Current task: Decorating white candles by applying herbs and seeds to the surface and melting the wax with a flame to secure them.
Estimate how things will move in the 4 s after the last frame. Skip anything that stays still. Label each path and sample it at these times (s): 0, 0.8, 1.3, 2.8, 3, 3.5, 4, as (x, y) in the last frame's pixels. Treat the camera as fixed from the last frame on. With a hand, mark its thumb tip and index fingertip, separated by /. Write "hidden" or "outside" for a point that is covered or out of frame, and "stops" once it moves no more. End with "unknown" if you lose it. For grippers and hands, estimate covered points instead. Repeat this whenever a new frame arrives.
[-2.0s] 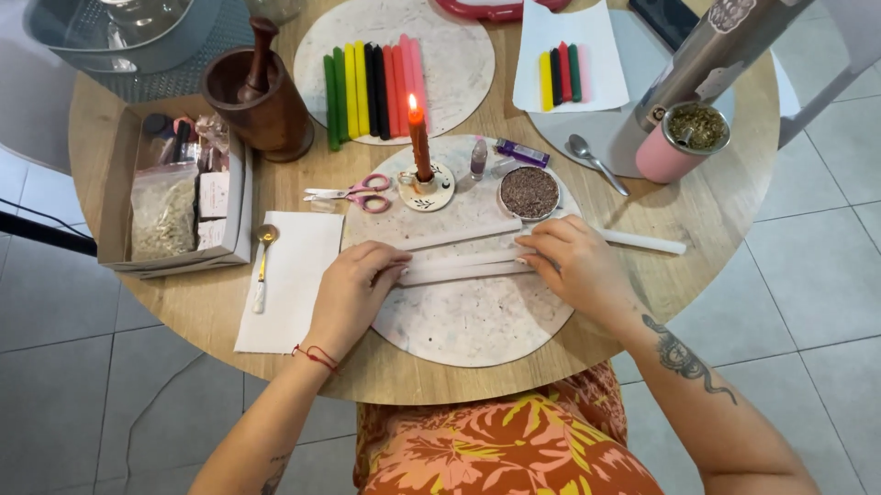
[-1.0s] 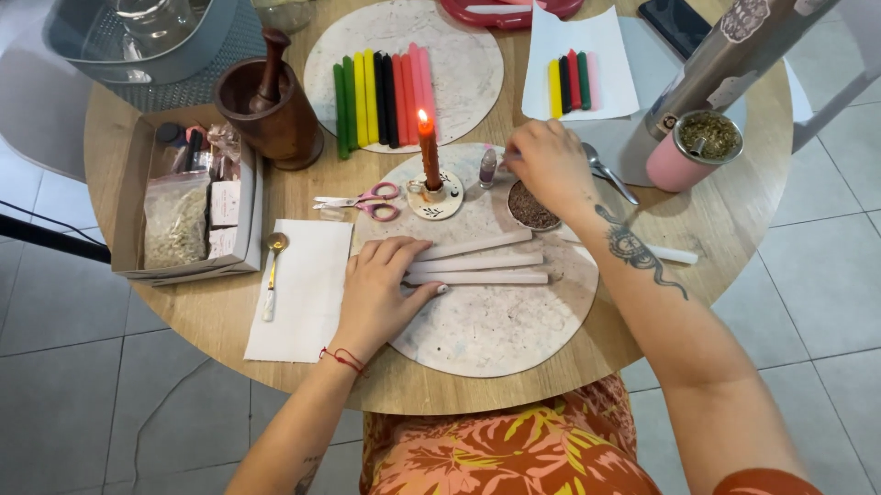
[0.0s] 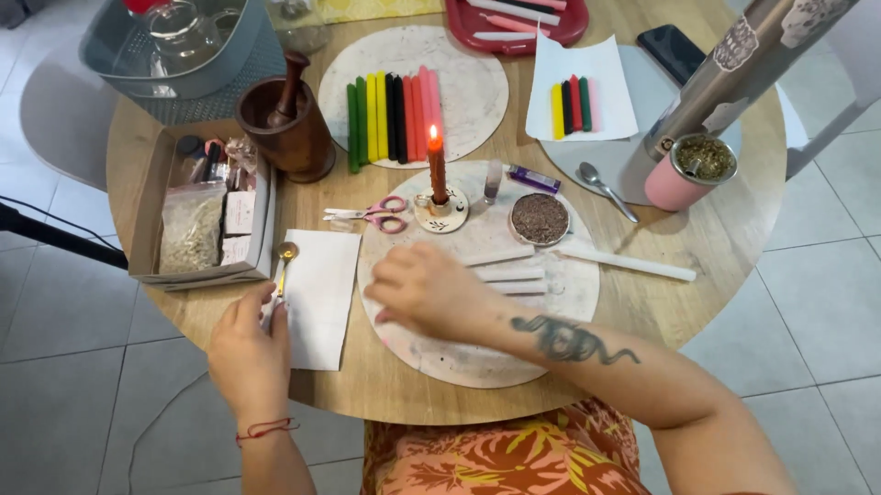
white paper towel: (319, 298) (322, 247) (479, 289) (445, 306) (481, 323) (478, 343) (463, 354)
gold spoon with white handle: (281, 282) (259, 311) (279, 280) stops
left hand: (276, 308)/(271, 289) (271, 307)/(261, 283) (439, 396)/(447, 366) (379, 311)/(373, 289) (373, 341)/(388, 340) (428, 324)/(460, 312) (458, 359)/(485, 362)
right hand: (374, 324)/(367, 297) (398, 258)/(393, 259) (405, 331)/(401, 325) (521, 284)/(510, 279) (556, 285)/(540, 271) (529, 373)/(507, 364) (479, 324)/(480, 315)

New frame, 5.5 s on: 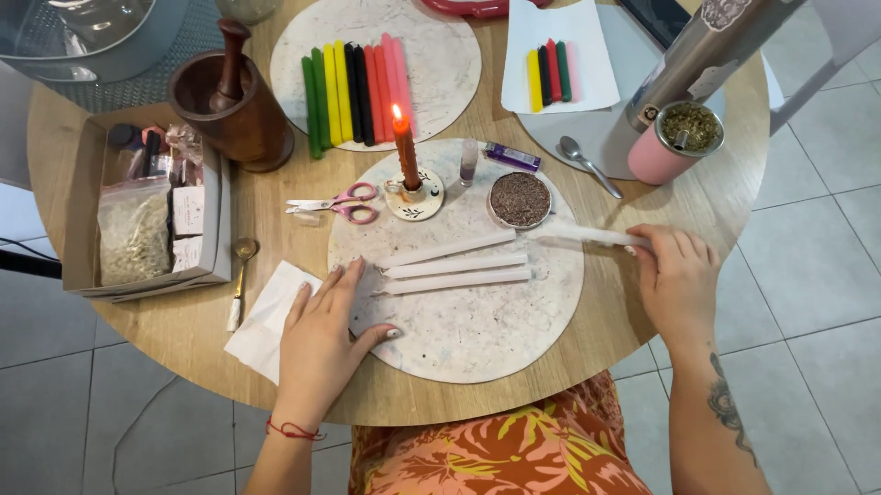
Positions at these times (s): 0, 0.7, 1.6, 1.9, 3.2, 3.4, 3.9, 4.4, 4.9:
white taper candle: (595, 235) (455, 298) (300, 275) stops
white taper candle: (457, 282) (457, 282) (457, 282) (457, 282) (457, 282) (460, 282) (454, 296) (397, 295) (405, 283)
left hand: (391, 326)/(359, 260) (452, 342)/(437, 291) (408, 273)/(413, 262) (432, 257)/(440, 248) (421, 273)/(422, 263) (399, 304)/(400, 285) (403, 290)/(405, 275) stops
right hand: (642, 248)/(633, 235) (493, 318)/(486, 300) (545, 231)/(543, 219) (545, 225)/(543, 209) (522, 194)/(522, 188) (521, 196)/(522, 190) (525, 189)/(527, 187) (427, 272)/(428, 266) (434, 268)/(436, 262)

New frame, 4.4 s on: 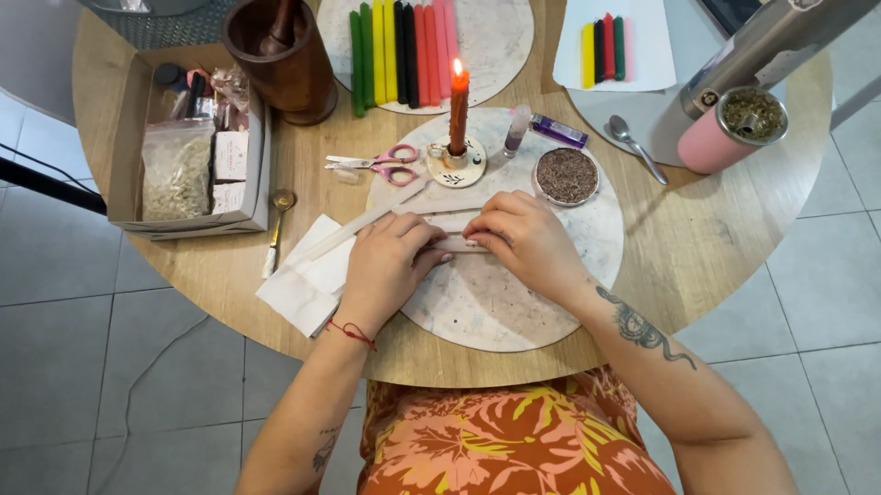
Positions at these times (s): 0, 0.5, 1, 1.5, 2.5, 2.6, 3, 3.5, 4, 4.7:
white taper candle: (465, 245) (475, 229) (483, 214) (466, 229) (472, 229) (472, 230) (477, 229) (485, 229) (495, 227) (507, 227)
right hand: (469, 237)/(471, 232) (477, 234)/(479, 228) (478, 233)/(479, 233) (467, 233)/(469, 232) (486, 236)/(490, 233) (492, 238)/(495, 233) (504, 241)/(508, 236) (520, 242)/(521, 237) (532, 246)/(534, 239) (559, 243)/(561, 238)

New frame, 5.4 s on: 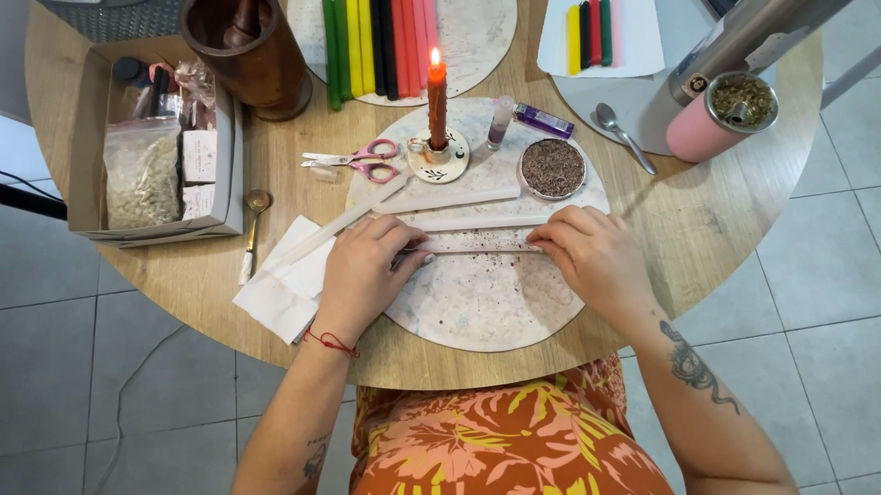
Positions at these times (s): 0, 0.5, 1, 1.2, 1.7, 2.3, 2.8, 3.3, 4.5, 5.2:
white taper candle: (485, 245) (472, 244) (459, 245) (452, 245) (488, 246) (488, 245) (488, 244) (472, 246) (438, 249) (449, 249)
right hand: (537, 241)/(537, 236) (504, 241)/(509, 234) (484, 243)/(487, 235) (474, 241)/(479, 238) (561, 170)/(565, 159) (567, 166)/(568, 161) (564, 235)/(561, 232) (503, 240)/(504, 235) (448, 243)/(455, 238) (459, 240)/(464, 236)

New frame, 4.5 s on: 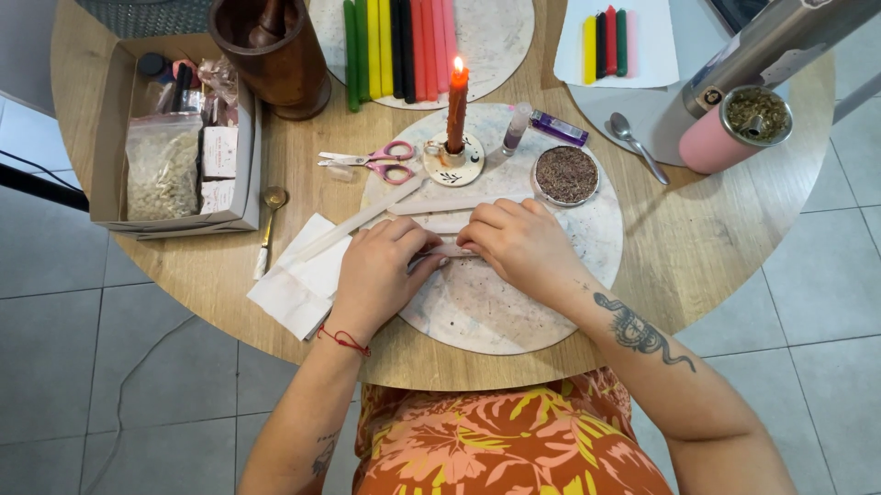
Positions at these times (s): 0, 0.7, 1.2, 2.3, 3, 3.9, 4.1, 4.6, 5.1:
white taper candle: (453, 250) (464, 250) (481, 250) (487, 250) (490, 249) (495, 249) (485, 249) (503, 249) (504, 247)
right hand: (463, 244)/(470, 240) (474, 242)/(479, 238) (503, 241)/(506, 236) (517, 246)/(521, 242) (523, 244)/(525, 240) (534, 244)/(537, 239) (511, 243)/(513, 238) (560, 174)/(560, 163) (554, 198)/(556, 196)

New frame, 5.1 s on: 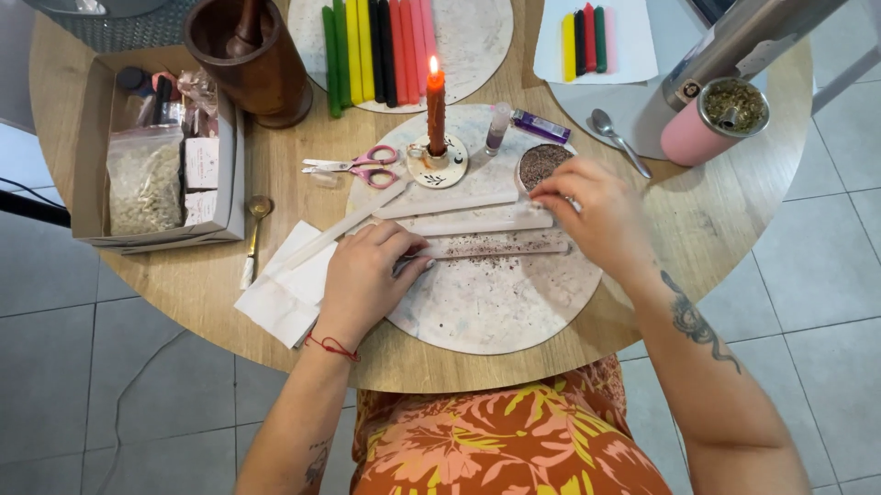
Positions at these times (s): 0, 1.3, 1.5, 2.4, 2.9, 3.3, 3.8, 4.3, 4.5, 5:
white taper candle: (489, 247) (440, 251) (441, 251) (480, 249) (486, 250) (486, 249) (462, 250) (446, 253) (445, 253) (437, 251)
right hand: (536, 197)/(538, 195) (446, 247)/(450, 243) (450, 247)/(453, 243) (514, 241)/(516, 237) (539, 243)/(541, 239) (547, 245)/(549, 241) (484, 247)/(486, 243) (463, 250)/(468, 246) (461, 250)/(466, 245) (449, 253)/(454, 241)

